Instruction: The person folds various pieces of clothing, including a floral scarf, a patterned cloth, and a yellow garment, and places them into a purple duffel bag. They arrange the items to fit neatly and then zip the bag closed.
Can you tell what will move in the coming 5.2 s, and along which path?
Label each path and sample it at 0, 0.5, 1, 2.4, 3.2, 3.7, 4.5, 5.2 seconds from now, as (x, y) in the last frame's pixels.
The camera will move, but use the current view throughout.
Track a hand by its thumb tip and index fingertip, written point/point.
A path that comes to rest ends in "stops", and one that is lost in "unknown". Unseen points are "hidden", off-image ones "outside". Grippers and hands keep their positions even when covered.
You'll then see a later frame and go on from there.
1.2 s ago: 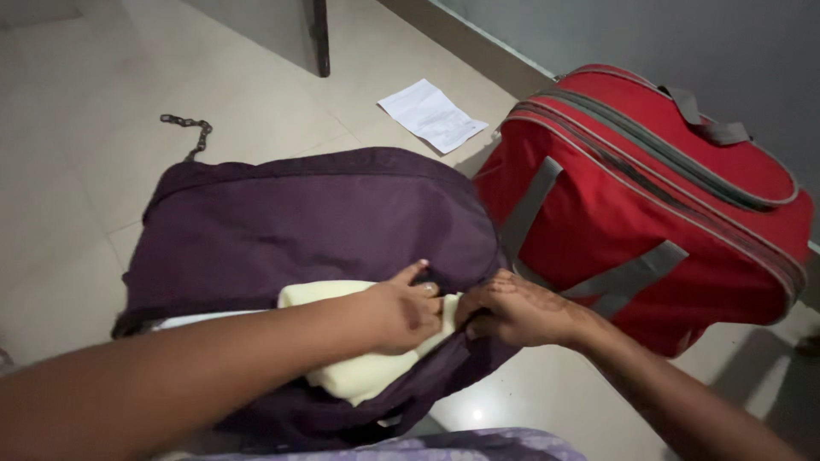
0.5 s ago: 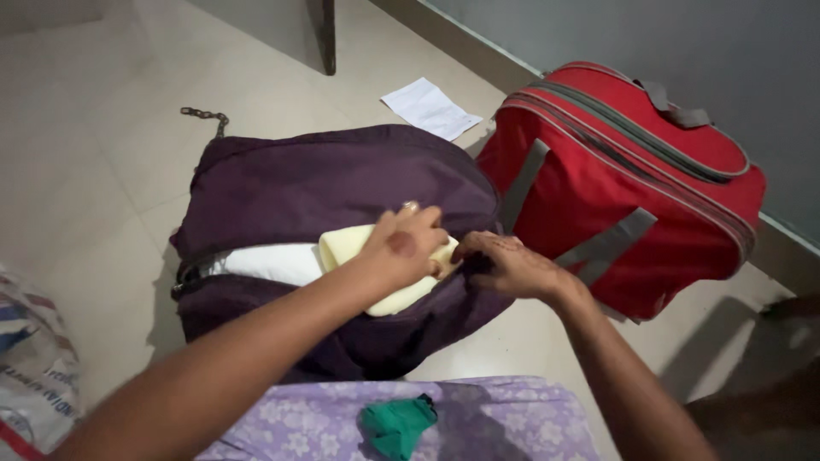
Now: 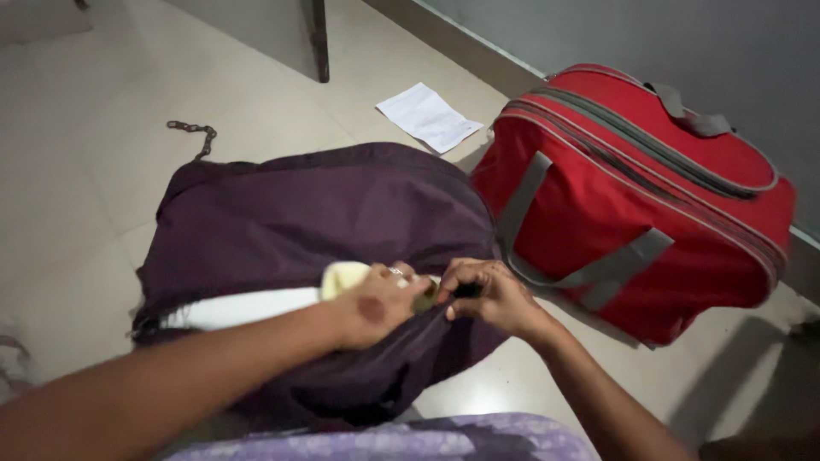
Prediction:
pale yellow garment: (351, 279) (386, 309) (359, 290) (392, 293) (373, 295) (383, 284) (379, 287) (417, 295)
purple duffel bag: (320, 275) (329, 268) (328, 276) (327, 286) (327, 292) (329, 288) (328, 276) (326, 282)
left hand: (409, 327)/(420, 318) (455, 330)/(460, 314) (471, 340)/(442, 295) (409, 383)/(414, 320) (387, 397)/(348, 356) (375, 315)/(341, 289) (375, 325)/(331, 308) (398, 282)/(399, 278)
right hand: (449, 316)/(443, 301) (456, 319)/(449, 300) (502, 353)/(520, 335) (469, 349)/(515, 319) (394, 299)/(403, 267) (408, 310)/(393, 299) (400, 293)/(419, 287) (445, 293)/(453, 282)

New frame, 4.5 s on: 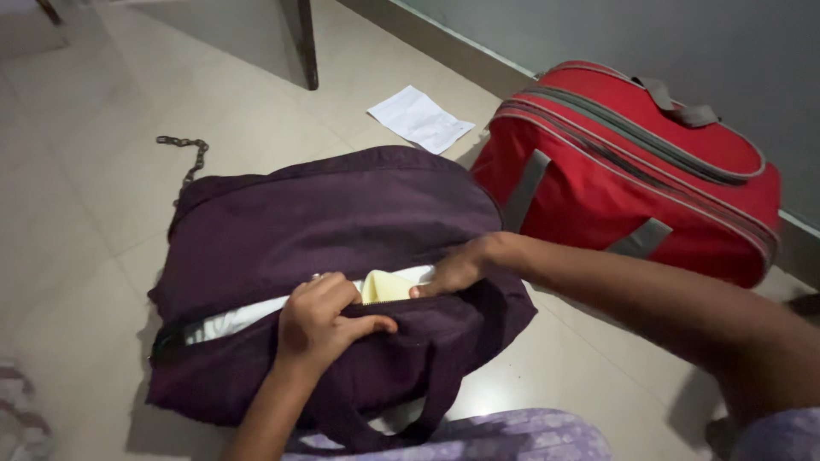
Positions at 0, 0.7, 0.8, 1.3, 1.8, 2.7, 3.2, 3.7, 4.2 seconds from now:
pale yellow garment: (387, 287) (429, 293) (444, 285) (381, 314) (390, 340) (395, 349) (407, 343) (419, 337) (424, 334)
purple duffel bag: (340, 279) (337, 285) (326, 279) (374, 274) (423, 245) (437, 243) (424, 250) (353, 287) (363, 297)
left hand: (390, 326)/(345, 311) (410, 281)/(410, 277) (430, 280)/(430, 282) (448, 304)/(452, 299) (455, 296)/(464, 283) (480, 310)/(488, 303) (477, 313)/(483, 302) (488, 304)/(484, 289) (480, 297)/(477, 315)
right hand: (410, 292)/(426, 285) (457, 290)/(462, 279) (498, 286)/(483, 269) (454, 334)/(445, 293) (484, 301)/(474, 309) (461, 306)/(476, 313) (460, 303)/(481, 318) (500, 374)/(523, 355) (488, 366)/(523, 322)

